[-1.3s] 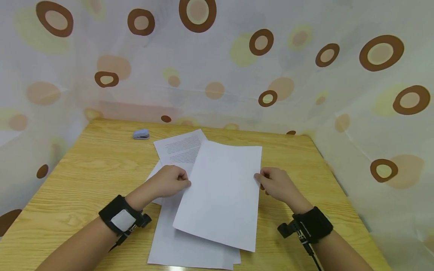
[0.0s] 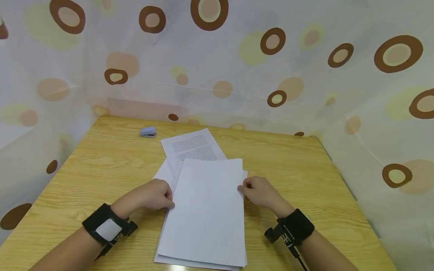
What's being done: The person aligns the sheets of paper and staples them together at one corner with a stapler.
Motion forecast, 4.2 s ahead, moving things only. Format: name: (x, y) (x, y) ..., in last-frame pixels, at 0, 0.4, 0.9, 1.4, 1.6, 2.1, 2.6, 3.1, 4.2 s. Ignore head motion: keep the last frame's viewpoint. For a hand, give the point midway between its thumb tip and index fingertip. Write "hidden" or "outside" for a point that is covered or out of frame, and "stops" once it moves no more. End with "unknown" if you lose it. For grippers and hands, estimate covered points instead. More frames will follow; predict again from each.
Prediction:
left hand: (178, 204) (174, 208) (172, 211) (174, 204) (175, 195) (175, 172) (173, 164) (173, 163) (174, 150)
right hand: (246, 190) (242, 192) (243, 195) (244, 192) (243, 188) (240, 175) (236, 166) (232, 159) (230, 160)

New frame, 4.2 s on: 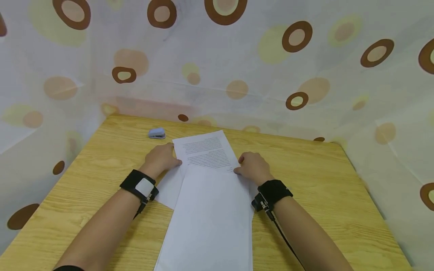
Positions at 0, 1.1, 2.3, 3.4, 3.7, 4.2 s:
printed paper sheet: (208, 157) (209, 152) (213, 149) (214, 141) (215, 130) (217, 131)
left hand: (183, 153) (186, 159) (189, 152) (188, 134) (189, 129) (188, 122)
right hand: (242, 166) (242, 164) (246, 159) (251, 146) (252, 144) (256, 144)

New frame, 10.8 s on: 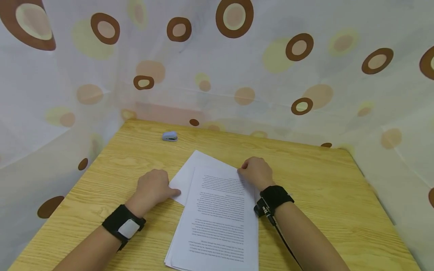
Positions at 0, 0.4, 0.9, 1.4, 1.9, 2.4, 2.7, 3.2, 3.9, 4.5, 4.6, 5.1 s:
blank white paper sheet: (188, 175) (189, 174) (196, 164) (200, 160) (200, 159) (203, 156) (206, 155) (212, 154) (221, 154) (223, 150) (223, 150) (224, 141)
left hand: (179, 191) (181, 191) (184, 190) (184, 189) (185, 181) (182, 184) (182, 182) (184, 165) (187, 152) (191, 145) (190, 143) (190, 133)
right hand: (245, 170) (244, 171) (242, 169) (241, 169) (244, 165) (246, 159) (248, 154) (251, 146) (259, 140) (267, 139) (268, 139) (268, 146)

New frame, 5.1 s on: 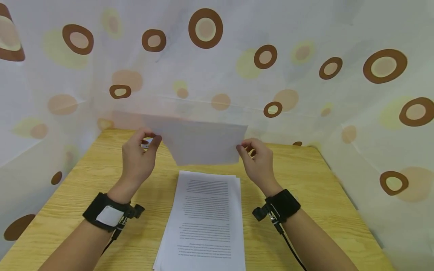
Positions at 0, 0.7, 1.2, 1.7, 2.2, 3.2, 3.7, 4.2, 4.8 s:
blank white paper sheet: (201, 143) (202, 156) (203, 171) (205, 192) (206, 205) (206, 217) stops
left hand: (167, 138) (170, 139) (174, 144) (180, 160) (184, 171) (187, 187) (191, 191) (203, 216) (210, 245)
right hand: (242, 146) (243, 160) (244, 172) (243, 187) (242, 199) (240, 209) (235, 193) (228, 177) (230, 176)

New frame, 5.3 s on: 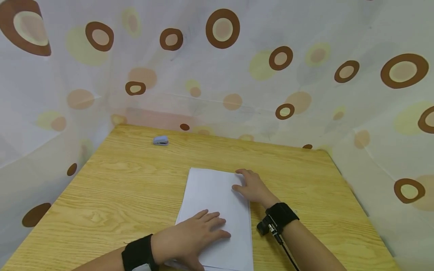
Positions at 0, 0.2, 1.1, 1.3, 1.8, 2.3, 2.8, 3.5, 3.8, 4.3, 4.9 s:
left hand: (224, 251) (229, 255) (230, 246) (225, 223) (202, 187) (198, 183) (199, 180) (186, 149) (182, 145) (175, 140) (171, 144)
right hand: (240, 177) (240, 177) (242, 177) (243, 177) (251, 180) (249, 182) (249, 182) (253, 180) stops

